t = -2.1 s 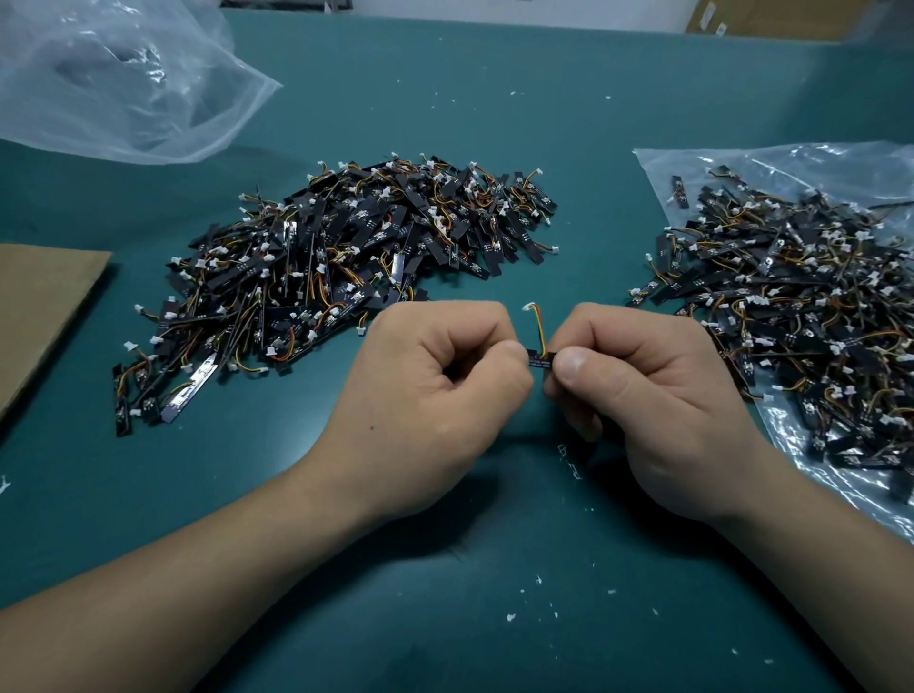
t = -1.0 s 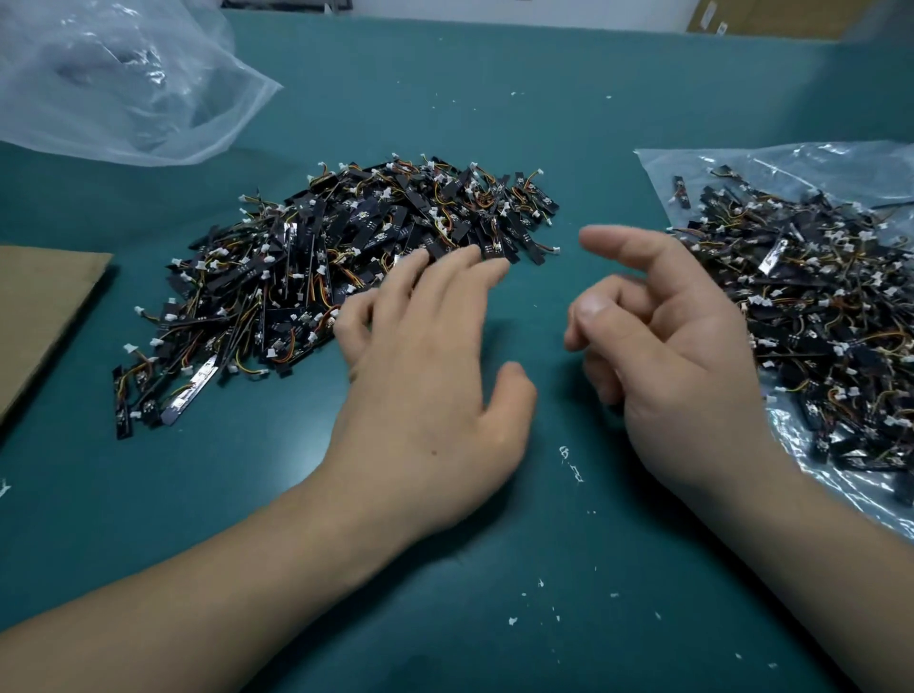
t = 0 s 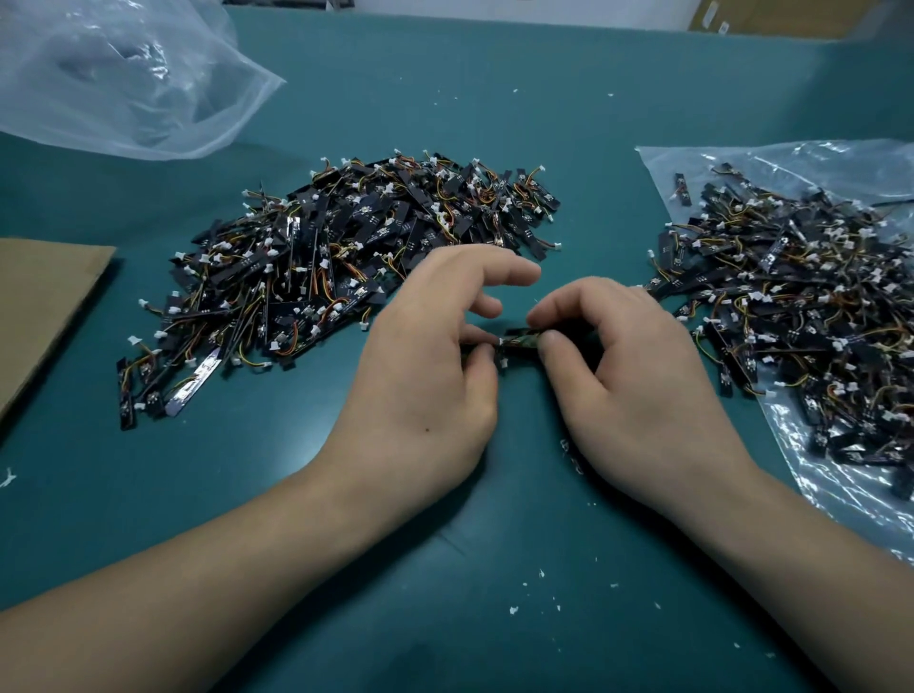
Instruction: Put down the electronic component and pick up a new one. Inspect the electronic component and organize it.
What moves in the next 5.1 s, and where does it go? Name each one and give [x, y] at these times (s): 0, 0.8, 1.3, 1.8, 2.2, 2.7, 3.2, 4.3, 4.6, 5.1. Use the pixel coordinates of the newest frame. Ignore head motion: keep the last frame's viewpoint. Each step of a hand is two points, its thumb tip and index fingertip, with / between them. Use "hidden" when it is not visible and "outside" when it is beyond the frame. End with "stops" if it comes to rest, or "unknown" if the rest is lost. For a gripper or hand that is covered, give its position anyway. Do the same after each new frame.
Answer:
black circuit strip with wire: [523, 343] [536, 350] [524, 344] [525, 306] [527, 331] [535, 310] [541, 318] [538, 325] [536, 325] [545, 344]
left hand: [466, 354]/[533, 278] [513, 333]/[533, 287] [518, 349]/[532, 325] [504, 305]/[518, 304] [495, 313]/[513, 327] [505, 282]/[504, 292] [518, 318]/[530, 366] [511, 323]/[522, 367] [510, 321]/[515, 367] [521, 331]/[519, 381]
right hand: [548, 336]/[532, 328] [548, 325]/[546, 328] [546, 339]/[539, 343] [565, 296]/[556, 346] [555, 309]/[561, 356] [567, 291]/[568, 344] [569, 298]/[557, 358] [569, 316]/[554, 368] [564, 317]/[549, 363] [569, 335]/[570, 391]

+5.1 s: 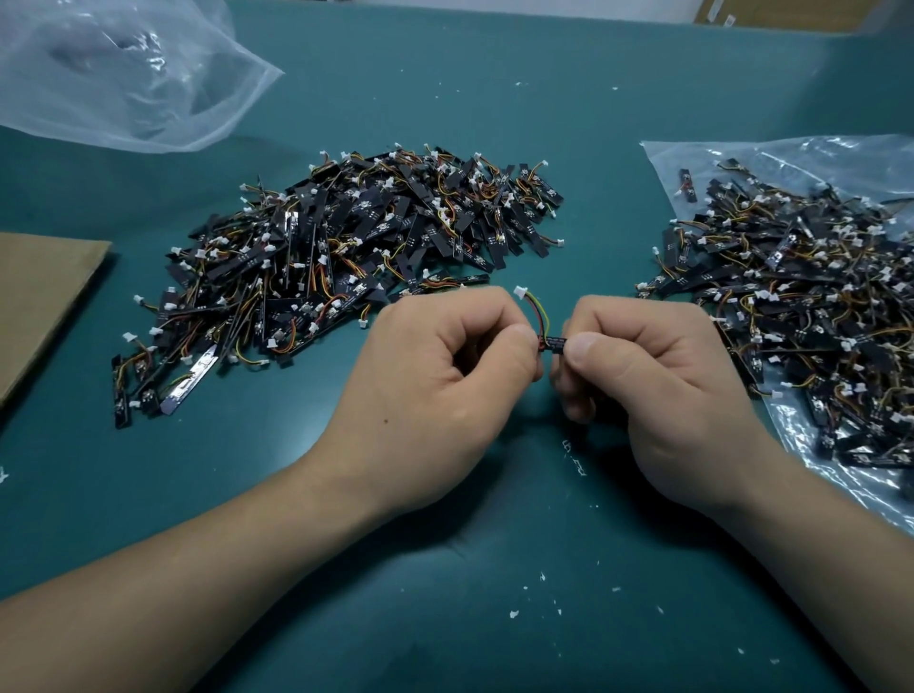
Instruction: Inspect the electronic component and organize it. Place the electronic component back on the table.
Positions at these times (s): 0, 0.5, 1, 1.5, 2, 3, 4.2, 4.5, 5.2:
black circuit strip with wire: hidden hidden hidden hidden hidden [500, 347] [524, 322] [534, 318] [540, 316]
left hand: [524, 330]/[522, 381] [520, 330]/[523, 383] [522, 336]/[505, 386] [509, 327]/[502, 380] [530, 364]/[521, 291] [482, 361]/[514, 276] [497, 274]/[510, 343] [518, 293]/[524, 336] [518, 303]/[520, 348]
right hand: [574, 334]/[574, 391] [569, 337]/[572, 390] [570, 340]/[563, 393] [557, 346]/[606, 403] [583, 293]/[558, 271] [518, 353]/[524, 358] [546, 318]/[528, 324] [554, 314]/[536, 315] [558, 310]/[558, 369]

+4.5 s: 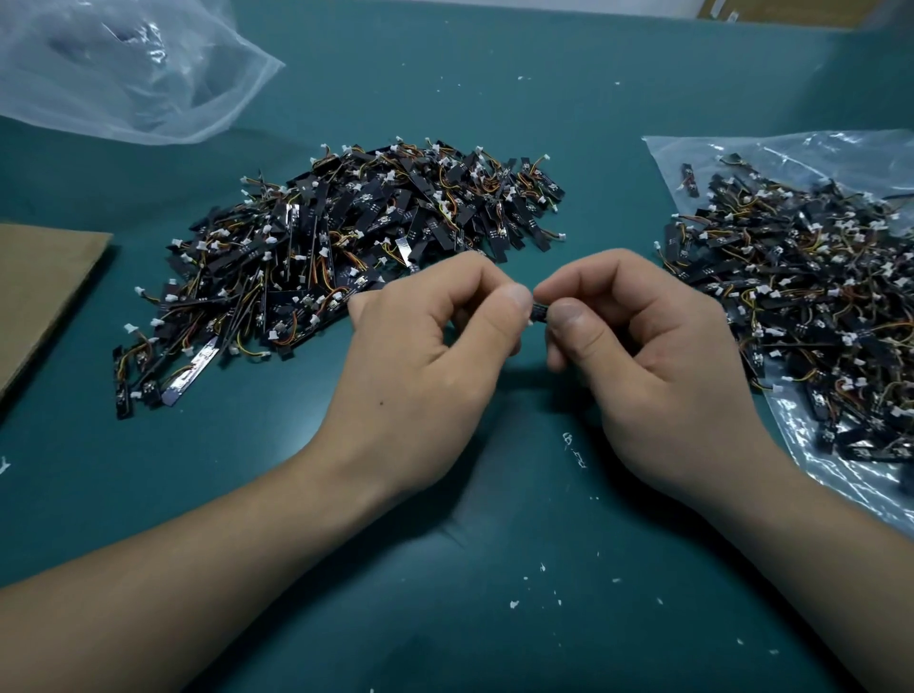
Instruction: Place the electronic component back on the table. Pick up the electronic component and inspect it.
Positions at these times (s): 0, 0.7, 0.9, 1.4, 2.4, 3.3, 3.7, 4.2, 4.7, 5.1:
black circuit strip with wire: [536, 310] [542, 309] [541, 310] [530, 311] [537, 319] [541, 316] [537, 327] [540, 339] hidden hidden
left hand: [519, 285]/[526, 328] [519, 295]/[521, 340] [513, 299]/[523, 342] [501, 298]/[511, 338] [515, 303]/[525, 346] [519, 300]/[520, 332] [516, 308]/[509, 341] [515, 315]/[507, 352] [488, 334]/[501, 253] [507, 357]/[520, 298]
right hand: [555, 307]/[537, 307] [559, 303]/[559, 361] [568, 298]/[559, 361] [551, 304]/[540, 359] [557, 319]/[546, 369] [557, 321]/[550, 370] [560, 330]/[554, 382] [556, 345]/[602, 402] [564, 296]/[548, 302] [543, 319]/[535, 330]

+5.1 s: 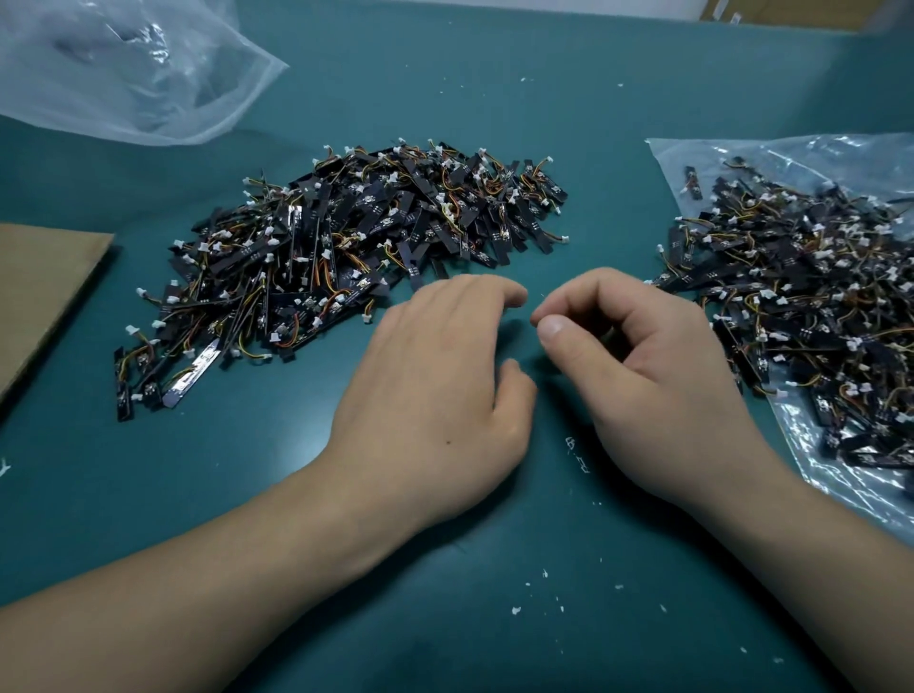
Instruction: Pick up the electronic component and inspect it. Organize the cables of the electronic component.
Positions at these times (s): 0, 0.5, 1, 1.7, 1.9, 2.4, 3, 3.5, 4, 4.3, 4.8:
black circuit strip with wire: hidden hidden [539, 310] [560, 284] [551, 288] [547, 320] [538, 329] stops
left hand: [509, 361]/[523, 301] [475, 345]/[519, 271] [510, 324]/[550, 287] [529, 310]/[543, 324] [522, 306]/[527, 334] [526, 317]/[512, 357] [511, 324]/[498, 363] [519, 313]/[511, 357] [519, 322]/[508, 362] [516, 316]/[504, 361] [518, 316]/[512, 358]
right hand: [546, 323]/[538, 335] [524, 356]/[512, 316] [558, 315]/[554, 322] [581, 288]/[587, 313] [534, 326]/[556, 361] [573, 303]/[568, 358] [552, 319]/[545, 365] [570, 318]/[559, 362] [567, 319]/[558, 366] [563, 313]/[556, 368] [552, 316]/[553, 376]

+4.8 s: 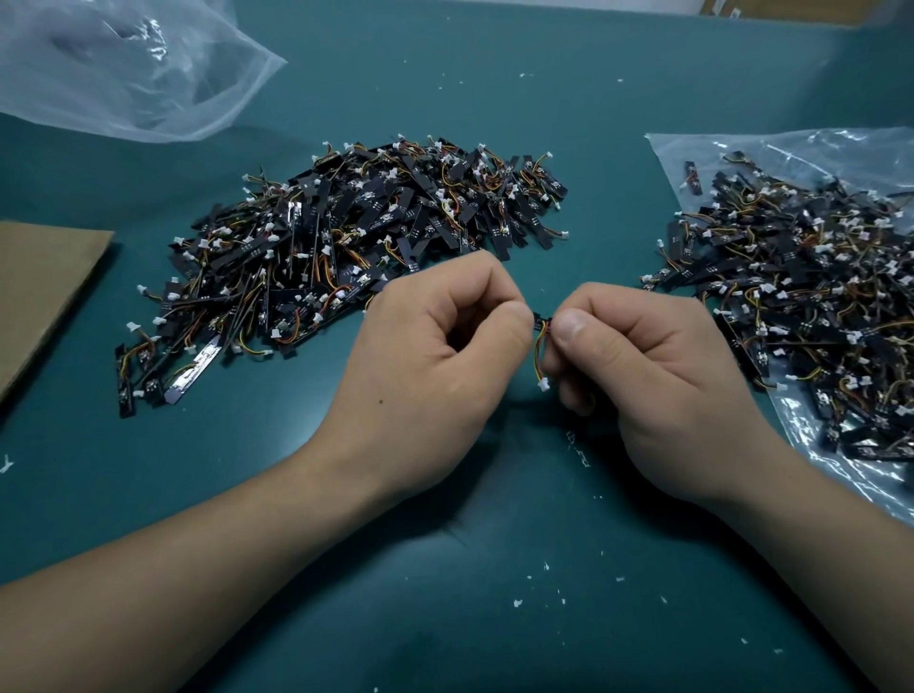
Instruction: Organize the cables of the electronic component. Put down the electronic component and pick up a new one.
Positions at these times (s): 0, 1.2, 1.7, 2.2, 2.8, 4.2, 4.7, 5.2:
black circuit strip with wire: hidden hidden hidden [487, 347] [527, 309] [563, 317] [545, 344] [538, 350]
left hand: [518, 310]/[513, 352] [491, 282]/[523, 275] [529, 373]/[501, 334] [467, 356]/[517, 280] [499, 314]/[511, 244] [536, 310]/[535, 370] [528, 329]/[522, 395] [513, 341]/[489, 399]
right hand: [552, 310]/[553, 369] [633, 249]/[595, 229] [551, 319]/[527, 325] [557, 324]/[541, 291] [537, 321]/[539, 339] [578, 309]/[582, 360] [569, 325]/[574, 389] [554, 334]/[563, 392]

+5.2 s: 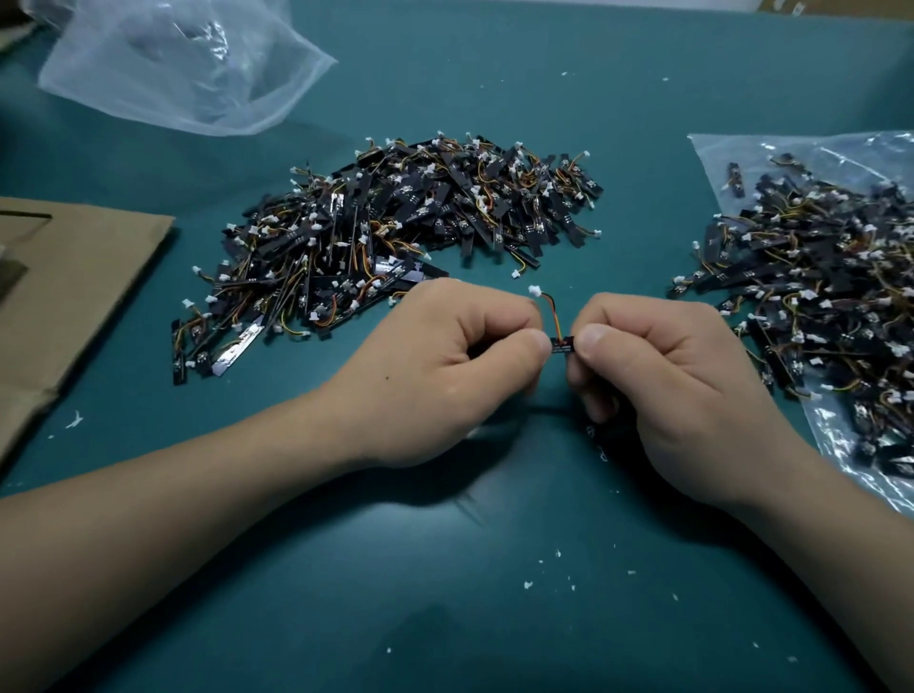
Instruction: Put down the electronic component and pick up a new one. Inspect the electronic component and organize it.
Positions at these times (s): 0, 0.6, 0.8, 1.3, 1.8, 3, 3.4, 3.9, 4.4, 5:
black circuit strip with wire: [561, 344] [562, 327] [562, 329] [545, 339] [549, 341] [565, 350] [570, 366] hidden hidden hidden
black circuit strip with wire: hidden hidden hidden hidden hidden hidden hidden hidden [498, 318] [552, 322]
left hand: [536, 334]/[511, 389] [537, 326]/[516, 378] [539, 326]/[518, 382] [539, 324]/[512, 386] [532, 328]/[507, 383] [553, 332]/[531, 390] [550, 326]/[558, 366] [502, 342]/[538, 292] [467, 324]/[526, 272] [540, 311]/[514, 341]
right hand: [578, 329]/[583, 386] [580, 313]/[571, 367] [581, 314]/[573, 367] [553, 326]/[546, 383] [561, 334]/[569, 395] [587, 339]/[584, 401] [591, 349]/[624, 415] [580, 320]/[560, 324] [545, 350]/[546, 328] [569, 323]/[561, 334]

